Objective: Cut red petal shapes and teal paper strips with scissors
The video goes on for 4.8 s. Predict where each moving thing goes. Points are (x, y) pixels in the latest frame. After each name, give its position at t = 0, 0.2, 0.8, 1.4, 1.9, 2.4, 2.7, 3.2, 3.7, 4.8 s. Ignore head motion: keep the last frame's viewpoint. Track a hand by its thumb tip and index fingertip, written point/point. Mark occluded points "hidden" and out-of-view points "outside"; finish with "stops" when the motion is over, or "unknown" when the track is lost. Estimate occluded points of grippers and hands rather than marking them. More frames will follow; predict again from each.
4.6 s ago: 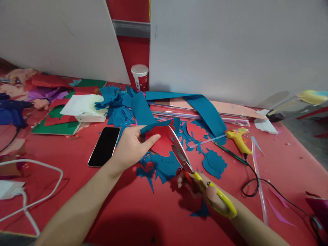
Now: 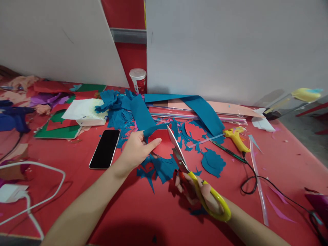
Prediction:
yellow-handled scissors: (187, 171) (186, 170) (195, 165) (194, 130) (188, 136) (187, 149) (192, 158) (192, 161) (191, 165) (190, 168)
red paper petal template: (161, 143) (161, 142) (151, 129) (165, 143) (166, 149) (158, 143) (152, 136) (151, 133) (153, 140) (166, 144)
left hand: (162, 139)/(161, 138) (161, 138)/(158, 140) (151, 127)/(142, 137) (166, 141)/(162, 143) (164, 144)/(160, 140) (157, 139)/(153, 139) (150, 131)/(149, 131) (147, 129)/(144, 123) (151, 134)/(148, 125) (163, 140)/(160, 137)
right hand: (206, 184)/(179, 189) (207, 186)/(175, 177) (190, 175)/(183, 178) (172, 138)/(178, 138) (172, 142)/(176, 141) (179, 155)/(182, 158) (190, 166)/(191, 166) (191, 170)/(191, 172) (190, 170)/(186, 174) (197, 172)/(181, 181)

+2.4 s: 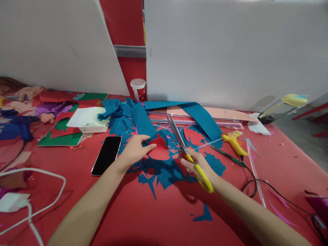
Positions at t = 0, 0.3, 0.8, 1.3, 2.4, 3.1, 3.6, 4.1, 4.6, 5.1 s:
yellow-handled scissors: (187, 154) (192, 163) (192, 165) (191, 169) (190, 172) (190, 175) (188, 176) stops
red paper petal template: (158, 148) (153, 142) (152, 139) (154, 145) (167, 150) (170, 151) (173, 152) (173, 152) (172, 151) (171, 150)
left hand: (158, 145)/(154, 145) (151, 138)/(149, 137) (148, 136)/(145, 129) (152, 140)/(149, 132) (163, 146)/(161, 143) (165, 148)/(162, 146) (166, 148)/(165, 146) (170, 148)/(167, 147) (169, 148)/(166, 147) (168, 147)/(164, 145)
right hand: (179, 160)/(182, 163) (190, 171)/(191, 171) (191, 174)/(191, 177) (190, 174)/(186, 179) (197, 177)/(182, 186) (200, 177)/(190, 192) (198, 178)/(185, 192) (195, 179)/(182, 193) (194, 178)/(182, 193) (190, 179)/(183, 193)

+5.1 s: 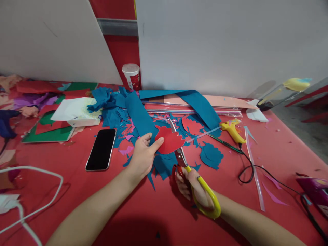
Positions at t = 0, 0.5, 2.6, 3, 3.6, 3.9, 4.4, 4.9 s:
yellow-handled scissors: (185, 165) (186, 162) (187, 153) (187, 152) (184, 161) (186, 163) stops
red paper petal template: (169, 141) (163, 136) hidden (154, 134) (156, 135) (157, 136) (161, 139) (161, 139)
left hand: (167, 138)/(162, 136) (161, 134)/(157, 130) unknown
right hand: (190, 170)/(182, 183) (189, 167)/(188, 182) (185, 167)/(183, 164) (195, 174)/(177, 158) (202, 184)/(174, 165) (206, 187)/(174, 166) (210, 188)/(174, 169) (213, 190)/(173, 171)

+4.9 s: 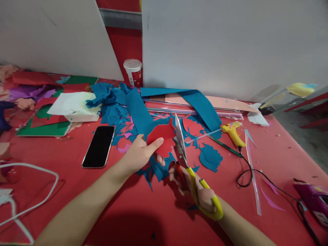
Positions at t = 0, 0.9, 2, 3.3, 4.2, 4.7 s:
yellow-handled scissors: (187, 166) (185, 166) (187, 157) hidden (183, 163) (185, 165)
red paper petal template: (161, 139) (158, 139) (157, 134) (173, 165) (156, 136) (158, 141)
long teal paper strip: (138, 111) (138, 109) (139, 109) (145, 117) (137, 107) (138, 108)
left hand: (167, 139)/(161, 160) (163, 139)/(156, 147) (162, 136)/(158, 150) (174, 155)/(169, 161) (155, 129)/(154, 131) (158, 135)/(157, 137)
right hand: (212, 194)/(171, 172) (211, 188)/(172, 177) (193, 169)/(175, 170) unknown

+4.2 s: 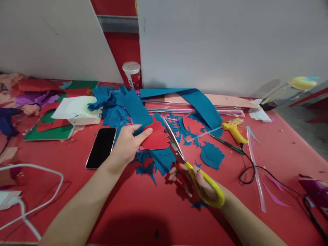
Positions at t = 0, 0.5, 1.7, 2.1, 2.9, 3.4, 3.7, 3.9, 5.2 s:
yellow-handled scissors: (183, 161) (186, 163) (187, 164) (185, 164) (184, 165) (185, 164) (185, 164) (184, 164) (207, 153)
red paper petal template: (155, 135) (157, 141) (166, 145) (169, 146) (171, 146) (168, 145) (164, 144) (159, 143) (178, 164)
long teal paper strip: (136, 108) (137, 109) (138, 112) (139, 113) (139, 114) (139, 113) (138, 112) (138, 111) (145, 121)
left hand: (154, 129)/(153, 131) (158, 134)/(157, 136) (165, 137)/(164, 141) (167, 139)/(166, 143) (168, 139)/(167, 143) (166, 139)/(165, 141) (164, 138)/(162, 140) (161, 137)/(159, 140) (181, 160)/(171, 163)
right hand: (197, 169)/(172, 172) (200, 173)/(174, 172) (203, 171)/(171, 176) (201, 169)/(172, 177) (199, 171)/(172, 182) (195, 168)/(180, 185) (194, 167)/(182, 185) (190, 168)/(184, 186) (184, 157)/(195, 163)

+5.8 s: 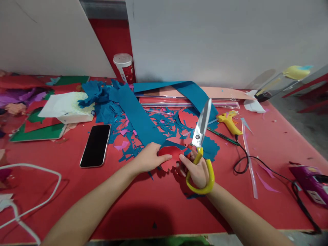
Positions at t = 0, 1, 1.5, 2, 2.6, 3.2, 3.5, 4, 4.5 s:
yellow-handled scissors: (197, 147) (178, 154) (178, 157) (180, 156) stops
red paper petal template: (170, 158) (144, 126) (147, 129) (150, 132) (153, 134) stops
long teal paper strip: (137, 115) (125, 102) (125, 103) (127, 105) stops
left hand: (172, 155)/(160, 160) (149, 126)/(146, 137) (152, 129)/(149, 139) (156, 131)/(153, 139) (157, 133)/(156, 140) (158, 134)/(157, 143) stops
right hand: (178, 153)/(186, 159) (196, 179)/(166, 161) (192, 175)/(169, 163) (193, 169)/(168, 166) (195, 169)/(168, 168) (196, 167)/(169, 167) (195, 167)/(169, 168) (195, 165)/(173, 172) (191, 162)/(176, 175)

